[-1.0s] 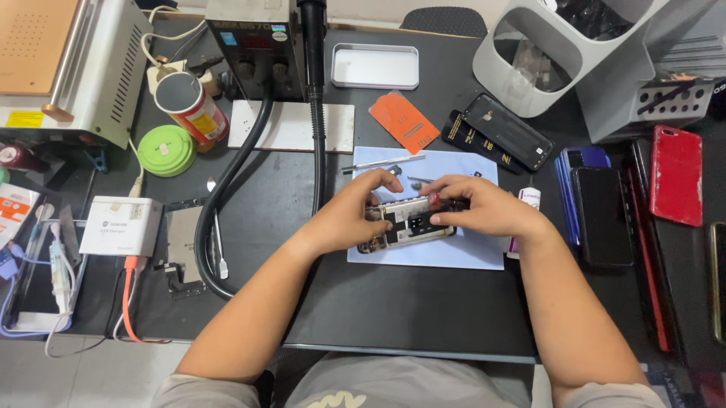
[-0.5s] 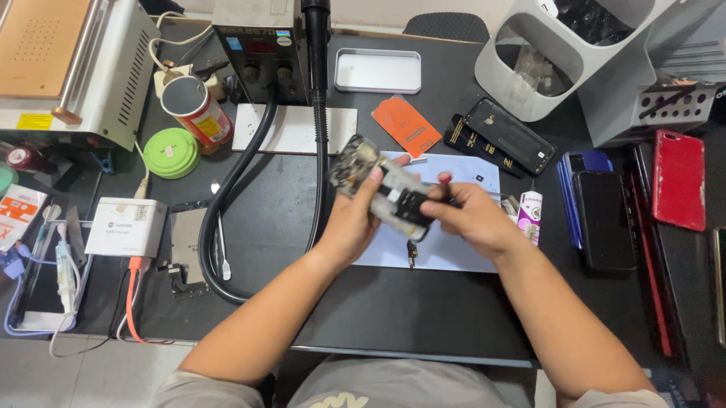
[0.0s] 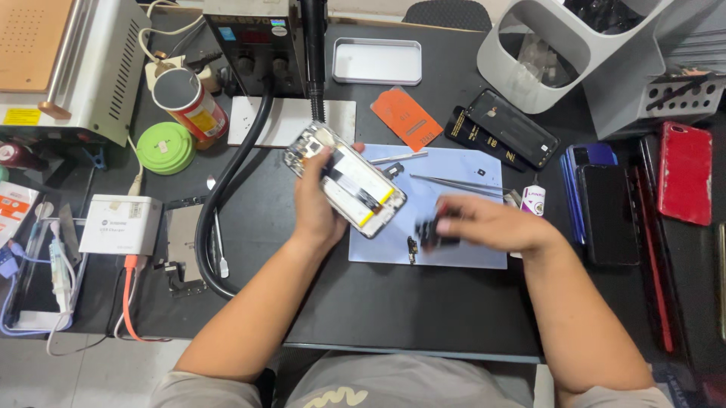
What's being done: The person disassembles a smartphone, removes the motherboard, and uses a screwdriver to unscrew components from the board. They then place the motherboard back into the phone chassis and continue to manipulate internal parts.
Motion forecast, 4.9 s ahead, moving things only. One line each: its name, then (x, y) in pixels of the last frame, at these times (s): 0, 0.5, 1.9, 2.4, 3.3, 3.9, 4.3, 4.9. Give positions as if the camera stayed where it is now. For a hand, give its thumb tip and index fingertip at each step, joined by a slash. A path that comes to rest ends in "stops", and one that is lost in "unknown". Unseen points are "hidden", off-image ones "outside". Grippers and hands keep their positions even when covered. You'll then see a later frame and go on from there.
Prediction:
opened smartphone chassis: (345, 179) (342, 181) (393, 223) (350, 187) (389, 221) (391, 222) (391, 220) (399, 228)
black motherboard cover: (434, 233) (445, 183) (410, 186) (344, 138) (403, 182) (402, 185) (401, 184) (410, 190)
red-capped screwdriver: (447, 224) (467, 168) (466, 174) (407, 227) (455, 209) (439, 222) (435, 224) (465, 193)
small circuit board piece: (412, 249) (412, 249) hidden (403, 237) (439, 183) (459, 153) stops
left hand: (324, 151)/(349, 145) (304, 149)/(350, 147) (385, 180)/(399, 177) (320, 144)/(361, 144) (385, 179)/(397, 174) (381, 182)/(398, 176) (381, 182)/(393, 173) (386, 183)/(406, 184)
right hand: (440, 222)/(436, 219) (453, 182)/(449, 178) (428, 183)/(439, 177) (413, 243)/(403, 224) (425, 202)/(427, 175) (419, 206)/(417, 184) (418, 209)/(415, 182) (433, 191)/(428, 191)

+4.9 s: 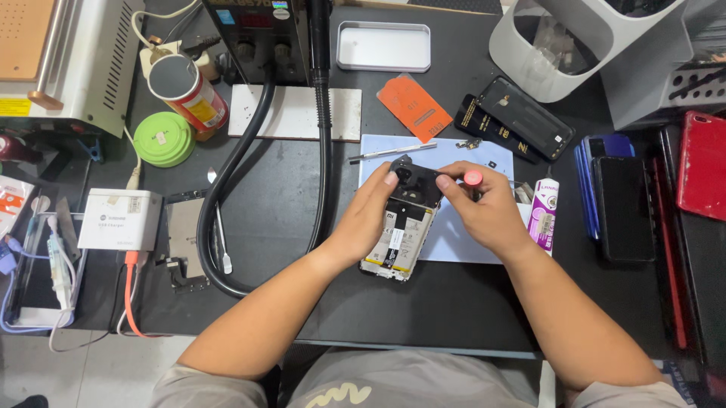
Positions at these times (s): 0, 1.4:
opened smartphone chassis: (404, 221) (396, 186)
black motherboard cover: (416, 182) (380, 150)
red-capped screwdriver: (473, 186) (493, 161)
left hand: (392, 175)/(412, 176) (364, 166)/(367, 168)
right hand: (440, 184)/(435, 183) (494, 175)/(484, 167)

